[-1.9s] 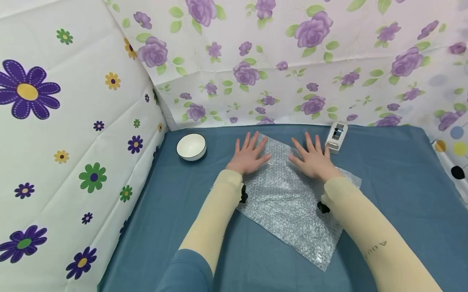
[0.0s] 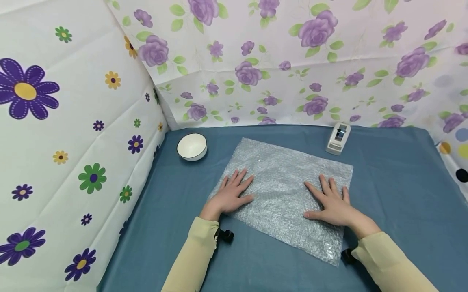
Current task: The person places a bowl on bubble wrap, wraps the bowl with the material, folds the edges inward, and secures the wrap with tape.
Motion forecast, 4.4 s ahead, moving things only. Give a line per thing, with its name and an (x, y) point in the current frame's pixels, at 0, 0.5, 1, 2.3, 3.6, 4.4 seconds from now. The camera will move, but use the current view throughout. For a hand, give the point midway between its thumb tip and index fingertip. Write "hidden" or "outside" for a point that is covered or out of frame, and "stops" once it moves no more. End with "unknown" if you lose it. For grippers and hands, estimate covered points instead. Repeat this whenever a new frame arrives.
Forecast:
clear bubble wrap sheet: (284, 194) (279, 192) (273, 188) stops
left hand: (250, 185) (244, 185) (247, 187) (245, 187) (174, 151) (185, 154)
right hand: (300, 195) (296, 191) (291, 184) unknown

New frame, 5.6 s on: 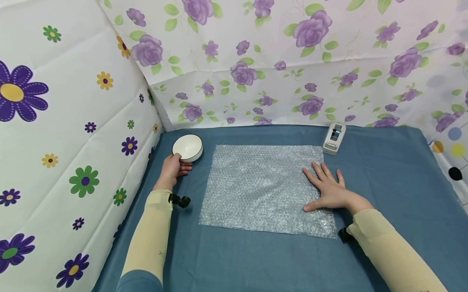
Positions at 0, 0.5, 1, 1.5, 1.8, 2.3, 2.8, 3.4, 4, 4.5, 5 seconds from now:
white bowl with dark rim: (187, 148) (187, 148) (197, 148) (209, 149) (217, 150) (230, 154) (238, 158) (256, 167) (268, 175) stops
left hand: (180, 155) (179, 155) (188, 154) (200, 155) (206, 155) (217, 157) (225, 160) (241, 167) (252, 172) stops

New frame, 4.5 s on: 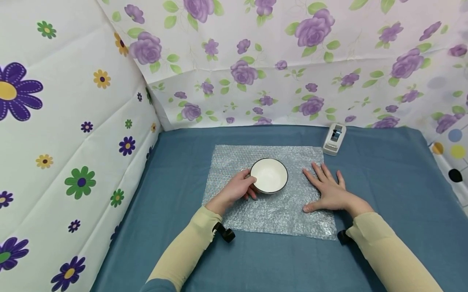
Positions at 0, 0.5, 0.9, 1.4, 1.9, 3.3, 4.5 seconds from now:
left hand: (253, 174) (254, 174) (256, 174) (256, 177) (256, 175) (243, 176) (245, 188)

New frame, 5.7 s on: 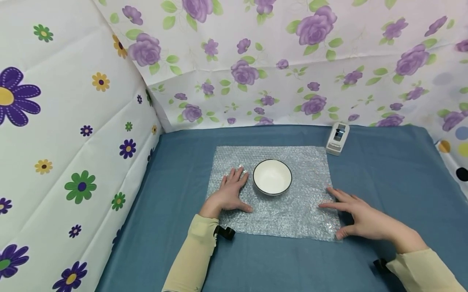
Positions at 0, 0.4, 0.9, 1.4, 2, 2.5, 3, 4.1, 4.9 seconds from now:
right hand: (321, 218) (327, 227) (326, 225) (326, 221) (326, 211) (318, 201) (315, 191) (296, 175) (288, 166)

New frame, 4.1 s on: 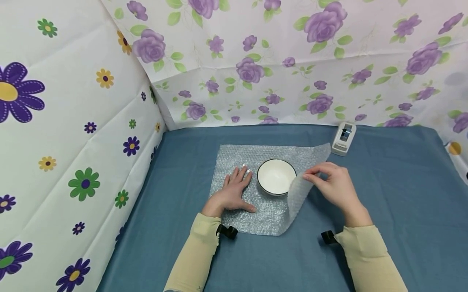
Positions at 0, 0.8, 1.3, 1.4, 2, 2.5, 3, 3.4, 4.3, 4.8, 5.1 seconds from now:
right hand: (300, 175) (292, 166) (290, 162) (289, 163) (287, 165) (287, 165) (286, 167) (286, 167) (285, 166) stops

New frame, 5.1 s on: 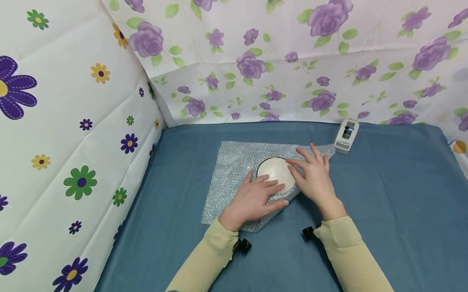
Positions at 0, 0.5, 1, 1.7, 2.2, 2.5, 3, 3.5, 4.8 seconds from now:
clear bubble wrap sheet: (267, 186) (267, 184) (266, 183) (265, 182) (262, 182) (261, 183) stops
right hand: (285, 162) (321, 147) (325, 149) (319, 143) (307, 149) (299, 152) (286, 158) (282, 161) (280, 164)

